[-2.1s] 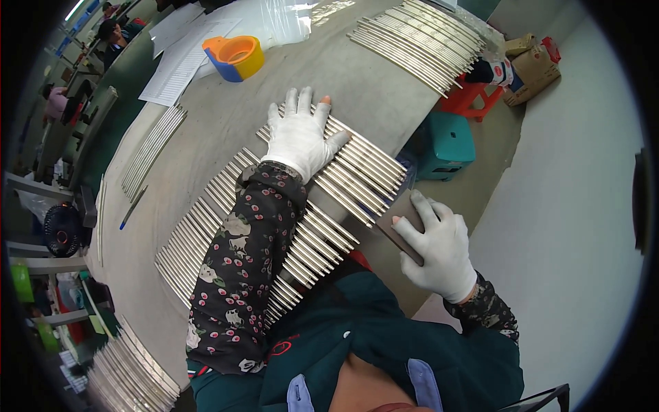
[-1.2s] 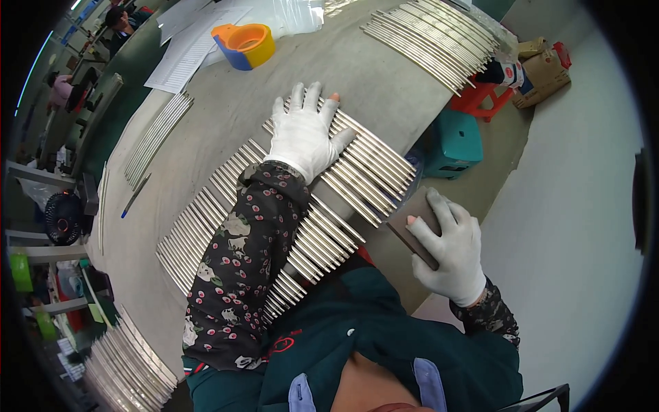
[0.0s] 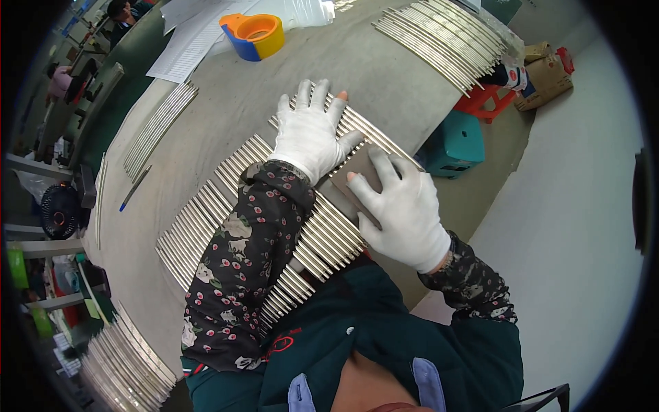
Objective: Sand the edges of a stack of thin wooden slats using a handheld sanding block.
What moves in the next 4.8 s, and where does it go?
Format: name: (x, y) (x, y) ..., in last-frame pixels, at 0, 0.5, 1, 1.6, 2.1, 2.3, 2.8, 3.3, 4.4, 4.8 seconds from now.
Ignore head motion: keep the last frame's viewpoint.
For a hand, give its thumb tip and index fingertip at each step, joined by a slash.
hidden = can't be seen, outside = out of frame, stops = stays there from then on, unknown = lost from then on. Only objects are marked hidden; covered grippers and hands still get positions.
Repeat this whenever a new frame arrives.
brown sanding block: (364, 183) (377, 188) (438, 223) (437, 205) (415, 150) (425, 158) (427, 206) (438, 183) (386, 159) (439, 199)
left hand: (357, 135)/(339, 94) (359, 136)/(341, 97) (358, 135)/(340, 94) (353, 131)/(339, 93) (351, 134)/(337, 94) (353, 134)/(338, 94) (341, 141)/(328, 101) (346, 182)/(344, 133) (349, 175)/(346, 129) unknown
right hand: (376, 217)/(361, 183) (384, 222)/(371, 188) (435, 248)/(432, 217) (435, 231)/(429, 198) (421, 176)/(410, 143) (428, 181)/(417, 151) (432, 231)/(420, 205) (439, 209)/(431, 178) (396, 186)/(385, 156) (442, 224)/(432, 195)

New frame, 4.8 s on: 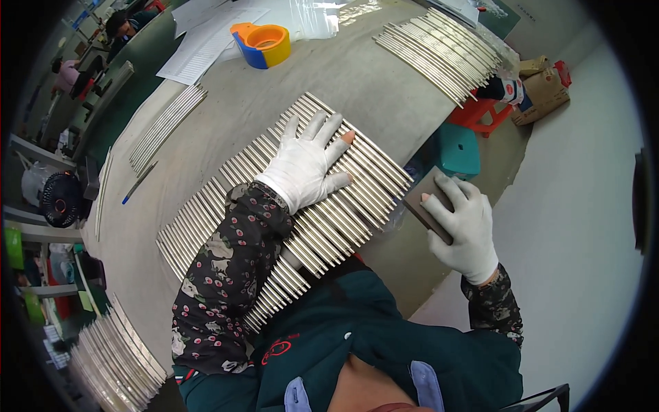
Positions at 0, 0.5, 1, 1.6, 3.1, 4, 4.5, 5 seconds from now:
brown sanding block: (435, 204) (432, 217) (407, 231) (434, 211) (418, 201) (432, 210) (393, 217) (353, 250)
wide row of thin shiny rods: (281, 206) (280, 207) (278, 213) (278, 207) (278, 205) (270, 213) (264, 226) (273, 220)
right hand: (437, 229)/(427, 200) (429, 234)/(420, 209) (410, 255)/(401, 228) (432, 235)/(428, 202) (419, 223)/(409, 191) (435, 234)/(428, 199) (404, 238)/(385, 207) (367, 268)/(342, 248)

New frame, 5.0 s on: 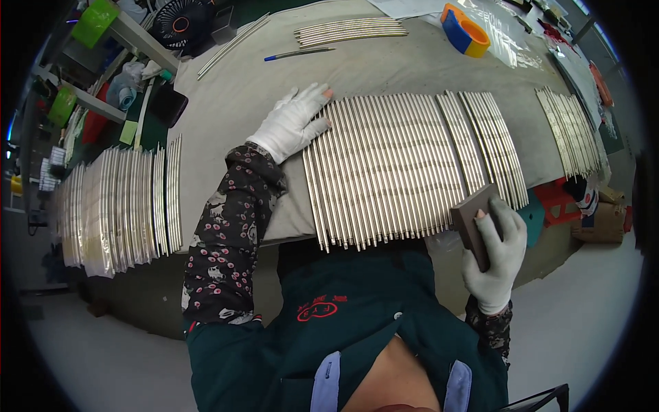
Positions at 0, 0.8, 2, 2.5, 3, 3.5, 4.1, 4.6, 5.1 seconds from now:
brown sanding block: (478, 225) (357, 260) (446, 214) (423, 230) (386, 246) (374, 237) (372, 236) (376, 205) (393, 271)
left hand: (328, 120)/(328, 89) (337, 120)/(341, 91) (325, 153)/(336, 112) (328, 151)/(335, 109) (349, 140)/(335, 95) stops
right hand: (471, 249)/(478, 216) (364, 275)/(341, 277) (440, 236)/(436, 214) (416, 258)/(416, 224) (376, 275)/(378, 235) (361, 263)/(370, 217) (360, 261)/(366, 220) (364, 241)/(372, 199) (383, 299)/(386, 260)

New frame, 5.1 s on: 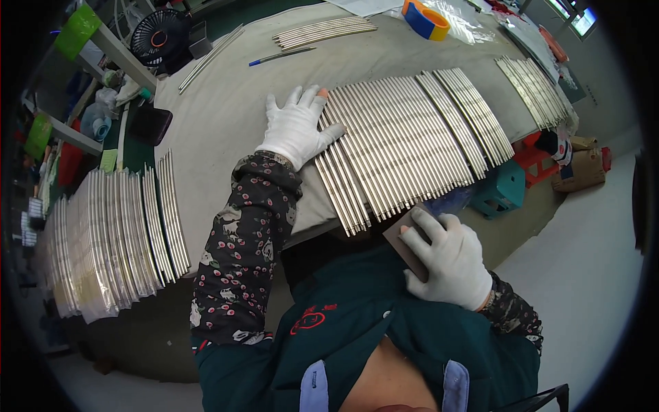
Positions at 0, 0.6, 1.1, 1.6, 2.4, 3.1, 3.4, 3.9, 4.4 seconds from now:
brown sanding block: (414, 240) (404, 234) (368, 233) (474, 192) (477, 205) (511, 188) (531, 168) (524, 168) (486, 184)
wide row of thin shiny rods: (408, 142) (407, 143) (401, 142) (395, 141) (401, 140) (406, 128) stops
left hand: (340, 128)/(320, 92) (357, 141)/(348, 100) unknown
right hand: (411, 272)/(406, 230) (401, 264)/(401, 222) (389, 255)/(374, 223) (460, 217)/(474, 181) (471, 231)/(478, 197) (496, 212)/(513, 180) (517, 182)/(529, 160) (516, 186)/(522, 164) (493, 197)/(501, 170)

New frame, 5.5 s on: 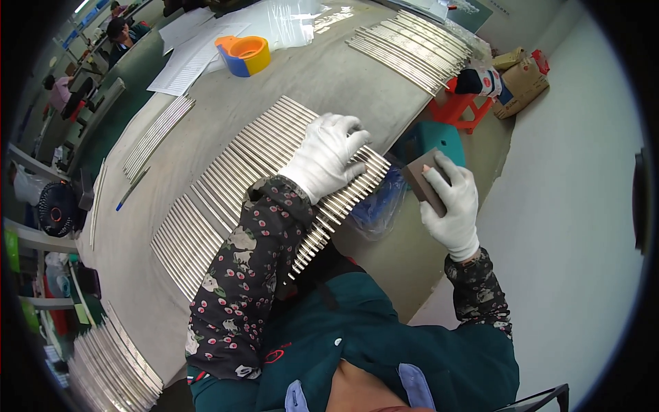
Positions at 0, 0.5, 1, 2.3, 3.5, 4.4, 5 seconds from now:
brown sanding block: (429, 181) (430, 184) (387, 216) (389, 213) (412, 190) (397, 198) (397, 191)
left hand: (360, 167)/(364, 145) (356, 179)/(359, 170) (367, 183)/(365, 175) (370, 181)/(366, 178) (365, 182)/(367, 174) (367, 180)/(366, 173) (380, 178)/(371, 171)
right hand: (429, 202)/(429, 169) (428, 206)/(428, 173) (401, 232)/(390, 200) (406, 219)/(396, 194) (410, 218)/(405, 185) (389, 217)/(412, 178) (379, 203)/(406, 170)

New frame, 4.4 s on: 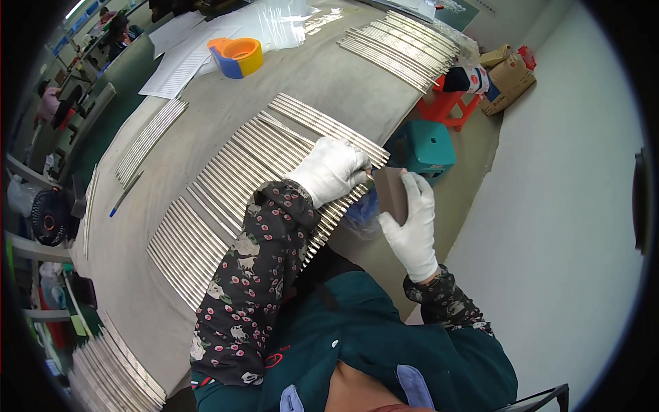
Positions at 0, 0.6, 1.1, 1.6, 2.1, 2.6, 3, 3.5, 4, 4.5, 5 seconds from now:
brown sanding block: (392, 195) (393, 188) (394, 182) (403, 168) (424, 173) (415, 170) (390, 196) (390, 193) (423, 180) (415, 175) (400, 182)
left hand: (362, 178)/(360, 171) (374, 176)/(366, 169) (372, 177)/(365, 172) (370, 177)/(366, 172) (366, 178)/(363, 172) (362, 177)/(361, 172) (359, 179)/(357, 173) (363, 179)/(359, 174) (362, 171)/(364, 161) (350, 175)/(366, 152) (355, 162)/(366, 140)
right hand: (385, 214)/(406, 174) (375, 200)/(400, 166) (377, 196)/(400, 167) (386, 187)/(408, 155) (420, 198)/(412, 170) (417, 196)/(405, 168) (406, 210)/(388, 186) (406, 202)/(391, 177) (428, 199)/(418, 170) (421, 197)/(408, 166) (407, 205)/(391, 177)

